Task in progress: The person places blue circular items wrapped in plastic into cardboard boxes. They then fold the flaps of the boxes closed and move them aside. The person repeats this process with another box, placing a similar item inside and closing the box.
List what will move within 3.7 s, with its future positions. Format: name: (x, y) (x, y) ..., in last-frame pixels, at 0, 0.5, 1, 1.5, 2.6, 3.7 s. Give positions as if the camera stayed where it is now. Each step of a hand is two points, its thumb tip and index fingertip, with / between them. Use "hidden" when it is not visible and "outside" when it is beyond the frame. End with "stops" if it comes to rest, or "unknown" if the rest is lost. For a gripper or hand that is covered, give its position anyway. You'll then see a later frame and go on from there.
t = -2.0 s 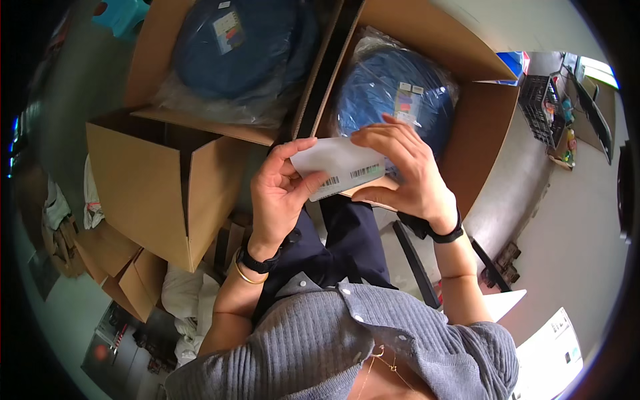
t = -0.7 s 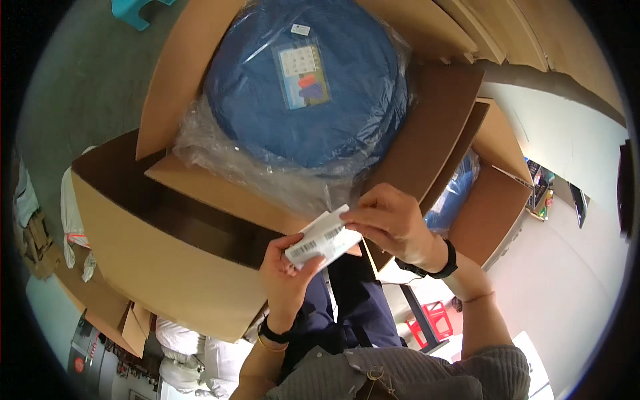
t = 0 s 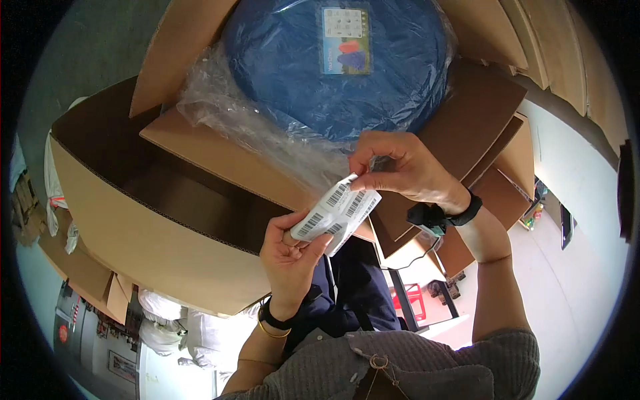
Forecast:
barcode label sheet: (336, 214) (332, 216) (324, 209) (322, 206) (320, 206) (405, 330)
blue round item in plastic: (338, 50) (338, 50) (338, 50) (338, 50) (347, 50) (523, 292)
small barcode sticker: (338, 194) (334, 190) (387, 10) (375, 3) (377, 5) (537, 263)
left hand: (325, 237)/(303, 213) (320, 236)/(297, 214) (314, 259)/(294, 227) (311, 258)/(290, 229) (307, 245)/(291, 222) (386, 359)/(377, 340)
right hand: (357, 191)/(355, 172) (347, 185)/(348, 178) (391, 10)/(394, 13) (374, 2)/(385, 6) (416, 97)/(403, 97) (529, 315)/(529, 308)

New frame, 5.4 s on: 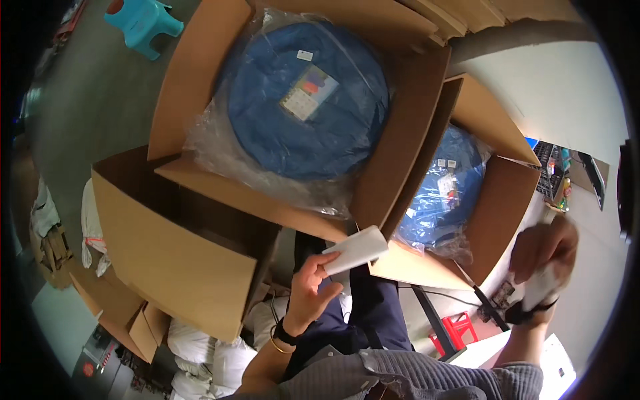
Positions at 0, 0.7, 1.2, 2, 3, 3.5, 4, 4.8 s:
barcode label sheet: (354, 251) (307, 239) (309, 240) (301, 228) (338, 255) (381, 352) (411, 323) (439, 282)
blue round item in plastic: (308, 100) (308, 100) (308, 100) (320, 103) (323, 90) (538, 249) (504, 237) (450, 186)
small barcode sticker: (540, 285) (339, 62) (340, 62) (343, 64) (325, 39) (533, 123) (480, 182) (450, 166)
left hand: (343, 287)/(334, 252) (297, 273)/(297, 257) (298, 273)/(298, 257) (296, 261)/(294, 240) (340, 298)/(333, 275) (358, 371)/(362, 356) (398, 352)/(395, 336) (429, 293)/(425, 269)
right hand: (542, 283)/(539, 266) (337, 59)/(340, 60) (337, 59)/(342, 61) (373, 131)/(400, 123) (368, 105)/(364, 103) unknown

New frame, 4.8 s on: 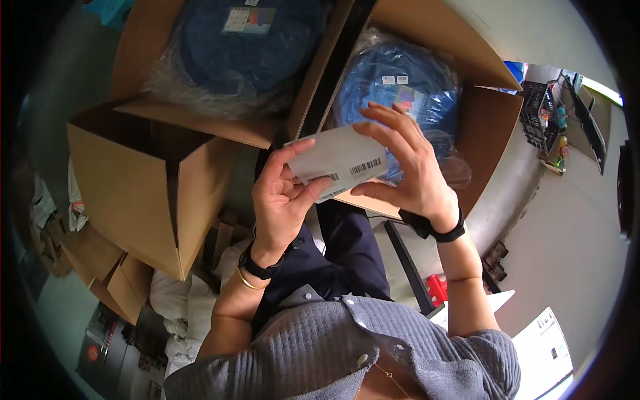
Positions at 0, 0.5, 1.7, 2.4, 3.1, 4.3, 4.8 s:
barcode label sheet: (338, 160) (266, 144) (227, 159) (226, 154) (230, 154) (252, 194) (242, 174)
blue round item in plastic: (250, 35) (250, 35) (250, 35) (257, 36) (253, 33) (477, 114) (481, 141)
small barcode sticker: (365, 167) (269, 121) (291, 8) (290, 12) (273, 5) (457, 53) (444, 91)
left hand: (329, 180)/(310, 138) (238, 145)/(231, 123) (187, 148)/(197, 146) (189, 144)/(198, 139) (196, 151)/(200, 141) (238, 214)/(192, 156) (243, 205)/(176, 146)
right hand: (363, 182)/(364, 128) (268, 113)/(268, 97) (283, 4)/(291, 4) (314, 47)/(324, 53) (292, 60)/(297, 69) (584, 248)/(589, 226) (545, 162)/(540, 160)

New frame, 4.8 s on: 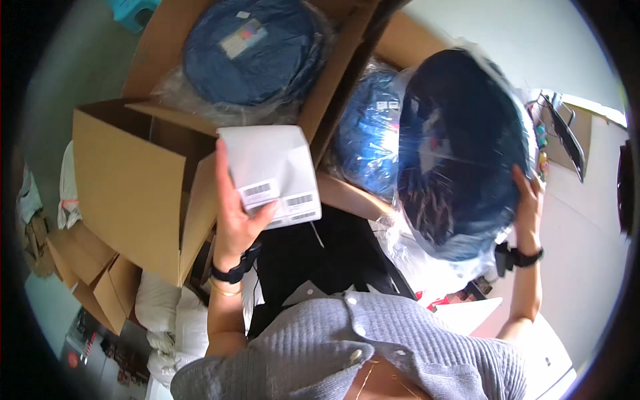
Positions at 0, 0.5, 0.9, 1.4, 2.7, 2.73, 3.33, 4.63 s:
barcode label sheet: (271, 175) (292, 173) (244, 106) (276, 103) stops
blue round item in plastic: (465, 155) (414, 136) (398, 135) (398, 135) (379, 135) (379, 135) (380, 127) (382, 130)
small barcode sticker: (435, 116) (419, 104) (419, 117) (419, 117) (397, 119) (398, 118) (411, 103) (409, 109)
left hand: (275, 200)/(221, 141) (316, 202)/(277, 136) (257, 100)/(222, 53) (288, 76)/(278, 45) (327, 146)/(321, 144) (329, 143)/(323, 141) (346, 105)/(333, 96) (353, 179)/(348, 167)
right hand: (518, 169)/(514, 168) (482, 178)/(480, 174) (407, 215)/(409, 206) (392, 255)/(396, 248) (417, 172)/(431, 171) (417, 172)/(429, 170) (417, 168)/(420, 168) (409, 201)/(410, 192)

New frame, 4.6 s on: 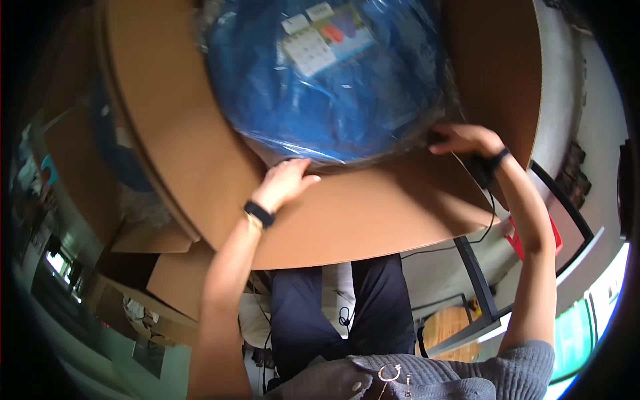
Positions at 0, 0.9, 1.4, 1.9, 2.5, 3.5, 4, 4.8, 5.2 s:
blue round item in plastic: (325, 65) (328, 51) stops
large cardboard box: (325, 105) (336, 82) (332, 81) (324, 91) (329, 116) (335, 84) (315, 57) (303, 76) (316, 77)
left hand: (316, 177)/(306, 158) (218, 144)/(183, 99) (316, 93)/(289, 50) (286, 116)/(251, 69) (246, 260)/(229, 210) (265, 264)/(247, 237) (271, 263)/(263, 238) (275, 266)/(260, 224) (169, 206)/(166, 195)
right hand: (437, 151)/(438, 127) (493, 128)/(500, 92) (382, 112)/(397, 81) (390, 116)/(404, 84) (528, 123)/(531, 108) (476, 222)/(483, 174) unknown

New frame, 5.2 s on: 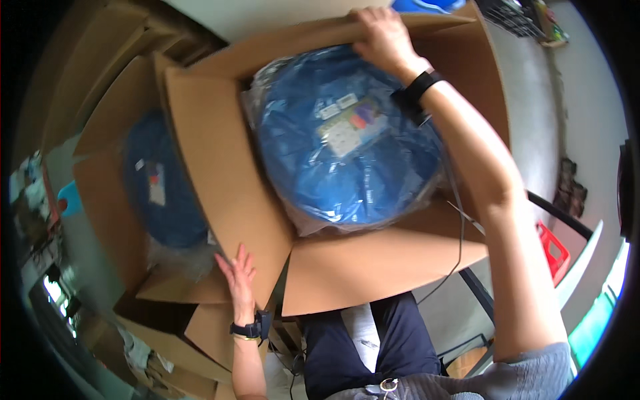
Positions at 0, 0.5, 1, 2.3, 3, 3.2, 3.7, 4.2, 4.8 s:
large cardboard box: (345, 160) (351, 183) (355, 188) (354, 192) (358, 208) (357, 210) (362, 191) (351, 174) (358, 152)
left hand: (227, 262)/(216, 253) (335, 239)/(294, 200) (316, 183)/(309, 126) (316, 187)/(308, 129) (313, 183)/(308, 127) (307, 186)/(301, 131) (312, 186)/(309, 128) (290, 184)/(308, 139) (319, 156)/(313, 129)
right hand: (360, 40)/(355, 14) (379, 145)/(365, 127) (405, 113)/(417, 88) (403, 120)/(420, 92) (426, 150)/(414, 160) (426, 159)/(418, 170) (413, 293)/(413, 288) (382, 172)/(391, 184) (364, 148)/(370, 155)

